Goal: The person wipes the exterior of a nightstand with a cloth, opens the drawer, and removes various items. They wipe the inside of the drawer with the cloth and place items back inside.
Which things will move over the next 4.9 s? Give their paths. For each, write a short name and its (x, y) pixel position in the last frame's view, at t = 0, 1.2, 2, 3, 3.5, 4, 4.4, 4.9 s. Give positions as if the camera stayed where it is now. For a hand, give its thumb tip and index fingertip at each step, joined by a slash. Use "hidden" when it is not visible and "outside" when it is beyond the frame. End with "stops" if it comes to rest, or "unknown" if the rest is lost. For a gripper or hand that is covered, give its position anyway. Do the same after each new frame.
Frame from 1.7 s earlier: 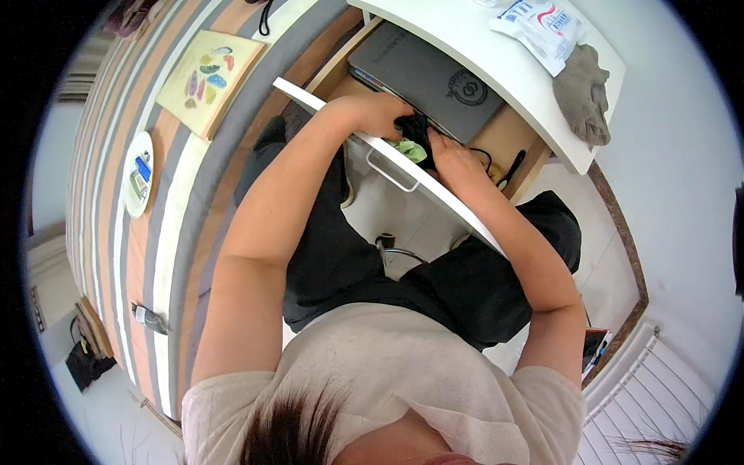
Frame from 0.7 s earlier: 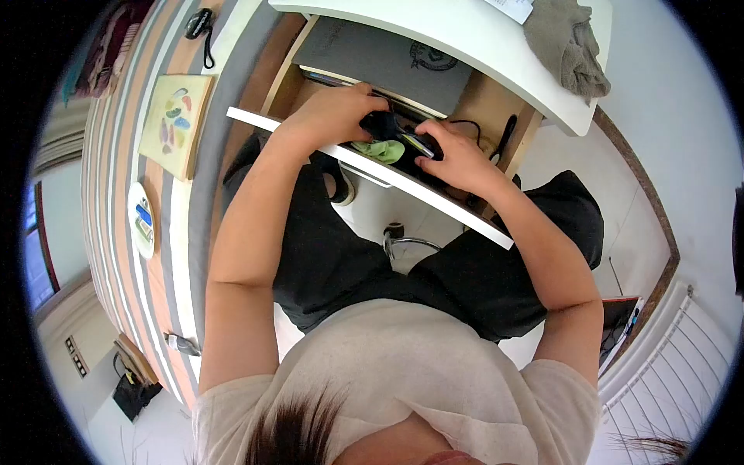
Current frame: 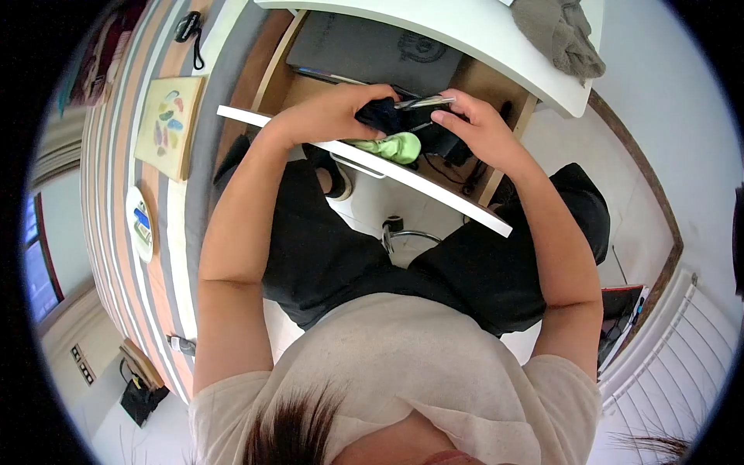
bundle of green fabric, black straps and power adapter: (398, 128) (365, 58) outside outside stops
black wristwatch: (482, 163) (482, 163) (482, 163) (482, 163) (479, 154) (475, 133) (437, 103) (376, 62)
coiled black cable with a round yellow item: (452, 166) (452, 166) (452, 166) (452, 166) (452, 166) (452, 166) (452, 166) (437, 153)
left hand: (381, 134)/(397, 106) (316, 67)/(321, 34) outside (421, 126)/(420, 118) (380, 115)/(390, 103) (398, 107)/(416, 94) (443, 117)/(458, 92) (387, 62)/(408, 55)
right hand: (434, 115)/(433, 102) (496, 123)/(492, 94) outside (578, 19)/(597, 2) (489, 152)/(476, 143) (481, 139)/(477, 129) (440, 92)/(444, 90) (444, 172)/(445, 137)

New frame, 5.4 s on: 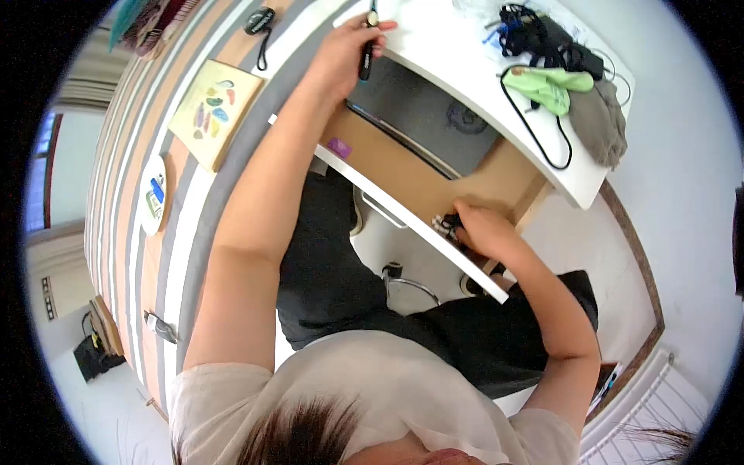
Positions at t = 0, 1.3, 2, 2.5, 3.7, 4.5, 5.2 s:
black wristwatch: (371, 23) hidden (404, 13) (393, 11) stops
coiled black cable with a round yellow item: (451, 227) (571, 158) (579, 125) (574, 133) stops
small flat purple item: (338, 146) (338, 146) (338, 146) (338, 146) (383, 86) (437, 29) (434, 28)
small black-headed metal pin: (456, 237) (456, 237) (456, 237) (456, 237) (470, 179) (488, 67) (441, 39)
left hand: (378, 29)/(387, 21) (399, 3)/outside (404, 15)/outside (394, 76)/(392, 67) (390, 83)/(388, 84) (431, 33)/(430, 18) (434, 71)/(438, 61)
right hand: (461, 231)/(462, 213) (574, 137)/(574, 119) (608, 112)/(593, 94) (615, 135)/(620, 120) (473, 184)/(465, 171) (490, 67)/(492, 62) (439, 137)/(446, 137)

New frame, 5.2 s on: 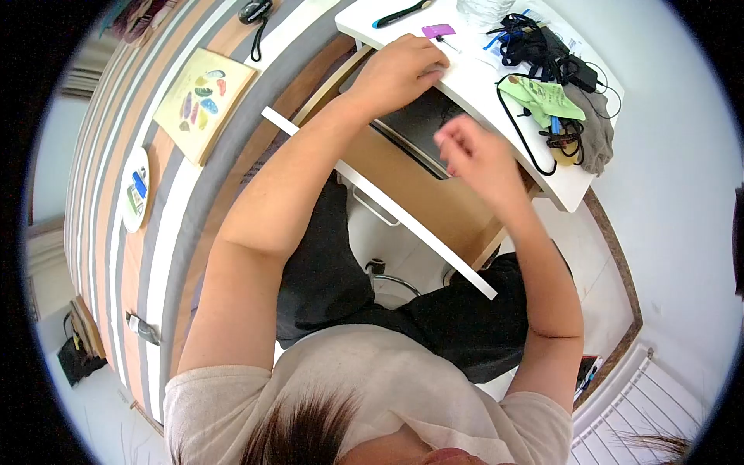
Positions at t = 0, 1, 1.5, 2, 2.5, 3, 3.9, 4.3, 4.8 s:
dark gray notebook with emblem: (416, 126) (417, 112) (417, 113) (407, 109) (391, 159) (207, 98) (202, 147) stops
white, purple and blue book: hidden hidden hidden hidden (389, 165) (389, 165) (385, 147) (314, 211) (191, 98)
dark gray notebook with emblem: hidden hidden hidden hidden hidden (345, 101) (345, 101) (382, 106) (413, 112)
left hand: (437, 74)/(441, 64) (367, 83)/(353, 71) (361, 83)/(352, 73) (356, 98)/(347, 84) (358, 140)/(379, 148) (164, 120)/(175, 114) (245, 142)/(261, 126) (325, 152)/(337, 137) (182, 109)/(187, 109)
right hand: (439, 140)/(445, 139) (479, 130)/(469, 140) (459, 149)/(470, 149) (461, 146)/(459, 146) (459, 204)/(444, 198) (482, 180)/(486, 172) (457, 164)/(444, 160) (425, 218)/(406, 219) (456, 148)/(457, 151)

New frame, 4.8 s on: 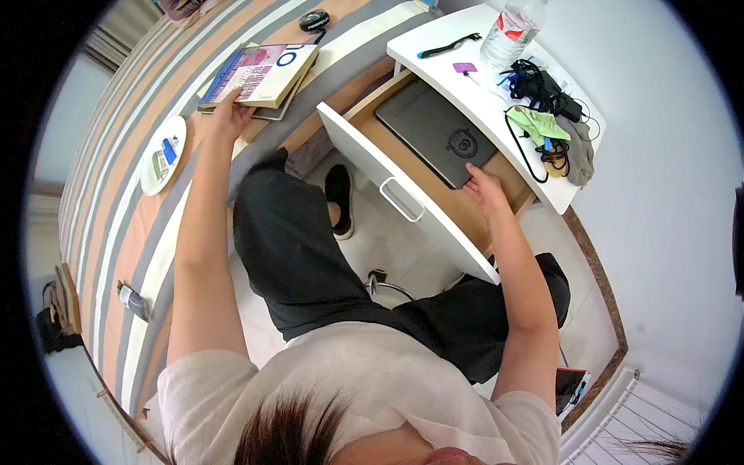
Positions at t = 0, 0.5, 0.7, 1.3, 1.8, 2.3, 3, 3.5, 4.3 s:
white, purple and blue book: (259, 76) (282, 100) stops
dark gray notebook with emblem: (435, 131) (436, 129) (436, 130) (429, 174) (290, 85) (252, 76) (252, 71) (245, 95) (245, 95)
gray cleaning cloth: (579, 152) (579, 152) (579, 152) (579, 152) (579, 152) (579, 152) (579, 152) (579, 152) (623, 140)
left hand: (240, 86)/(242, 88) (245, 111)/(237, 108) (315, 121)/(323, 114) (397, 168)/(395, 163) (232, 92)/(238, 88) (216, 84)/(223, 86) (207, 95)/(215, 94) (198, 91)/(192, 89) (467, 152)/(465, 142)
right hand: (468, 163)/(467, 168) (473, 148)/(469, 148) (473, 153)/(468, 151) (466, 224)/(456, 211) (459, 228)/(451, 215) (513, 213)/(508, 205) (446, 403)/(510, 453) (584, 158)/(594, 151) (647, 136)/(652, 139)

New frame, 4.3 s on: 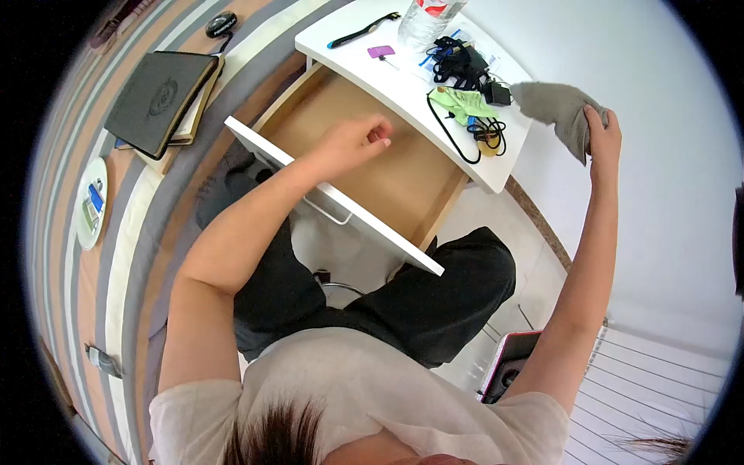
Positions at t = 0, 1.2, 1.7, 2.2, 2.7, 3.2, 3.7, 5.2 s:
gray cleaning cloth: (563, 112) (346, 85) (389, 115) (408, 136) (416, 137) (433, 186) (424, 226) (417, 168)
left hand: (387, 146)/(385, 135) (350, 222)/(341, 211) (350, 224)/(338, 211) (352, 223)/(343, 210) (350, 221)/(342, 207) (352, 220)/(347, 206) (351, 221)/(342, 204) (415, 146)/(415, 138)
right hand: (590, 107)/(596, 108) (349, 95)/(354, 81) (396, 136)/(403, 120) (418, 160)/(421, 144) (428, 160)/(432, 144) (449, 212)/(452, 185) (445, 240)/(449, 220) (412, 262)/(423, 251)

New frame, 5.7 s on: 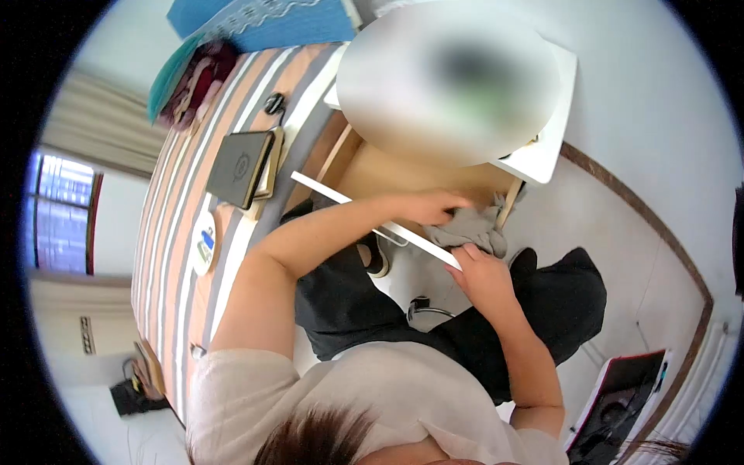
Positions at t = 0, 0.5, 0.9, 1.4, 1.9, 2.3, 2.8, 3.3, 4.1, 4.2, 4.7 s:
gray cleaning cloth: (474, 229) (331, 149) (357, 137) (374, 140) (352, 152) (342, 184) (467, 232) (388, 190) (565, 167) (593, 113) (527, 55)
left hand: (443, 215)/(473, 207) (326, 179)/(331, 155) (354, 143)/(358, 124) (373, 143)/(376, 118) (347, 149)/(363, 136) (342, 180)/(352, 163) (464, 230)/(471, 217) (379, 179)/(396, 168) (362, 144)/(378, 127) (329, 134)/(341, 127) (294, 139)/(302, 135)
right hand: (449, 271)/(457, 259) (445, 268)/(456, 257) (449, 265)/(457, 253) (448, 265)/(455, 254) (449, 267)/(458, 257) (448, 269)/(457, 260) (450, 271)/(461, 262) (449, 270)/(458, 260) (570, 175)/(606, 150) (601, 125)/(636, 101) (532, 68)/(542, 50)

